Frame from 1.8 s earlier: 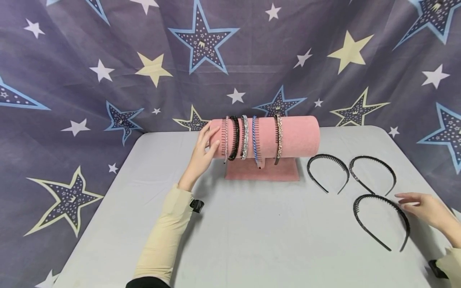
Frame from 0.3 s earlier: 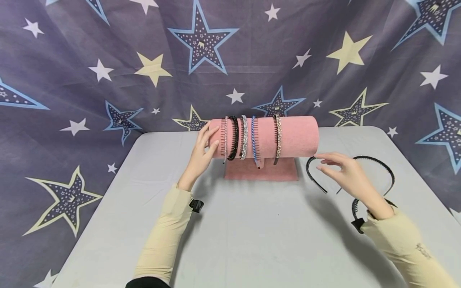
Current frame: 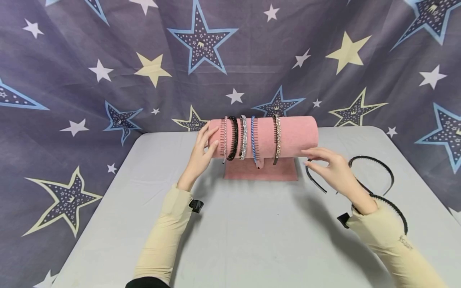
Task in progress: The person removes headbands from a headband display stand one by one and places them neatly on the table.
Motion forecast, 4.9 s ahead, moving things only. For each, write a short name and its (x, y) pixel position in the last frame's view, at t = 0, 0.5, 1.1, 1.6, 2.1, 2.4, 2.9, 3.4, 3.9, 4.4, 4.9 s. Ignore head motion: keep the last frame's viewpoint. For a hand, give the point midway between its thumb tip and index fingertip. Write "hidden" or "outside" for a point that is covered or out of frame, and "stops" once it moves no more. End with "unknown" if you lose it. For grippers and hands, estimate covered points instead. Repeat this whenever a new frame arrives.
black headband with rhinestones: (277, 136) (277, 136) (277, 136) (278, 134) (278, 134) (278, 135) (283, 133) (289, 132) (296, 129) (304, 128) (311, 127)
right hand: (299, 158) (285, 152) (275, 144) (270, 140) (270, 138) (271, 137) (277, 137) (282, 137) (288, 137) (296, 137) (303, 137)

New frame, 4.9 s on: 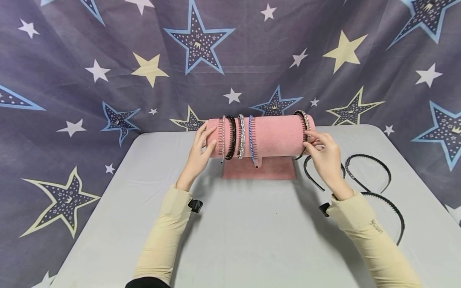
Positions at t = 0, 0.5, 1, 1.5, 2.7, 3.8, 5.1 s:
black headband with rhinestones: (308, 126) (314, 125) (319, 122) (328, 121) (333, 133) (327, 157) (322, 184)
right hand: (300, 136) (305, 137) (314, 137) (325, 137) (345, 149) (342, 170) (340, 194)

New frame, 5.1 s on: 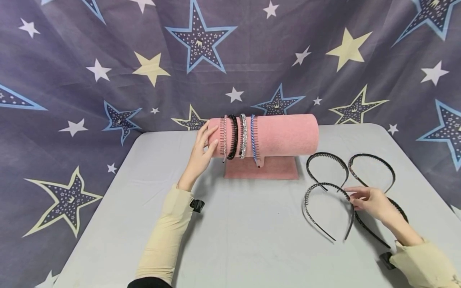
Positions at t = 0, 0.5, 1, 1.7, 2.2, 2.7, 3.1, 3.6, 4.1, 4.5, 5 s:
black headband with rhinestones: (325, 184) (324, 189) (323, 191) stops
right hand: (343, 194) (342, 199) (341, 201) (339, 195) (327, 169) (316, 140) (309, 128) (303, 126) stops

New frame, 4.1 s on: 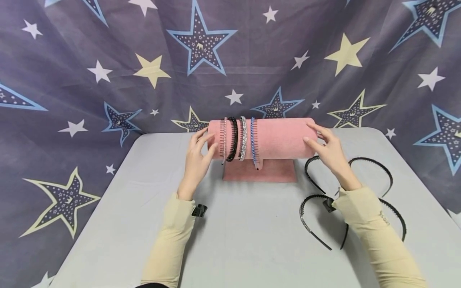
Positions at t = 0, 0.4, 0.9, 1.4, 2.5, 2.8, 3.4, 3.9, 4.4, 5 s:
pink toothed headband: (224, 138) (224, 138) (224, 138) (224, 138) (220, 136) (218, 136) (213, 135) (208, 134) (206, 134) (202, 132)
left hand: (211, 139) (213, 145) (217, 148) (221, 147) (213, 149) (212, 149) (207, 150) (204, 150) (202, 150) (198, 150)

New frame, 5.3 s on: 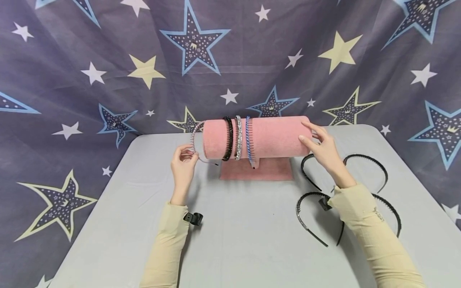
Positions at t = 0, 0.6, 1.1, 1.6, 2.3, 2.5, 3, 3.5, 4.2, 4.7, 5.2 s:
pink toothed headband: (194, 132) (190, 136) (189, 142) (190, 150) (198, 162) (204, 163) (219, 169) (235, 172) (255, 180) (264, 186) (268, 189)
left hand: (190, 150) (180, 156) (173, 162) (169, 169) (174, 179) (178, 181) (193, 183) (211, 185) (231, 189) (239, 195) (243, 197)

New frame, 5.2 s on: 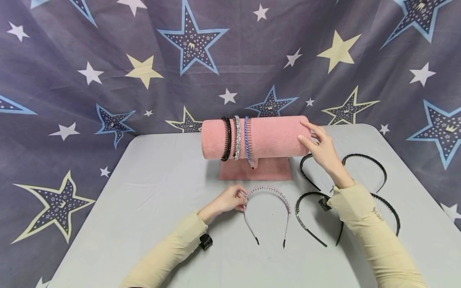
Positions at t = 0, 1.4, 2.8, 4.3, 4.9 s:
left hand: (242, 198) (236, 187) (222, 155) (223, 152) (215, 151)

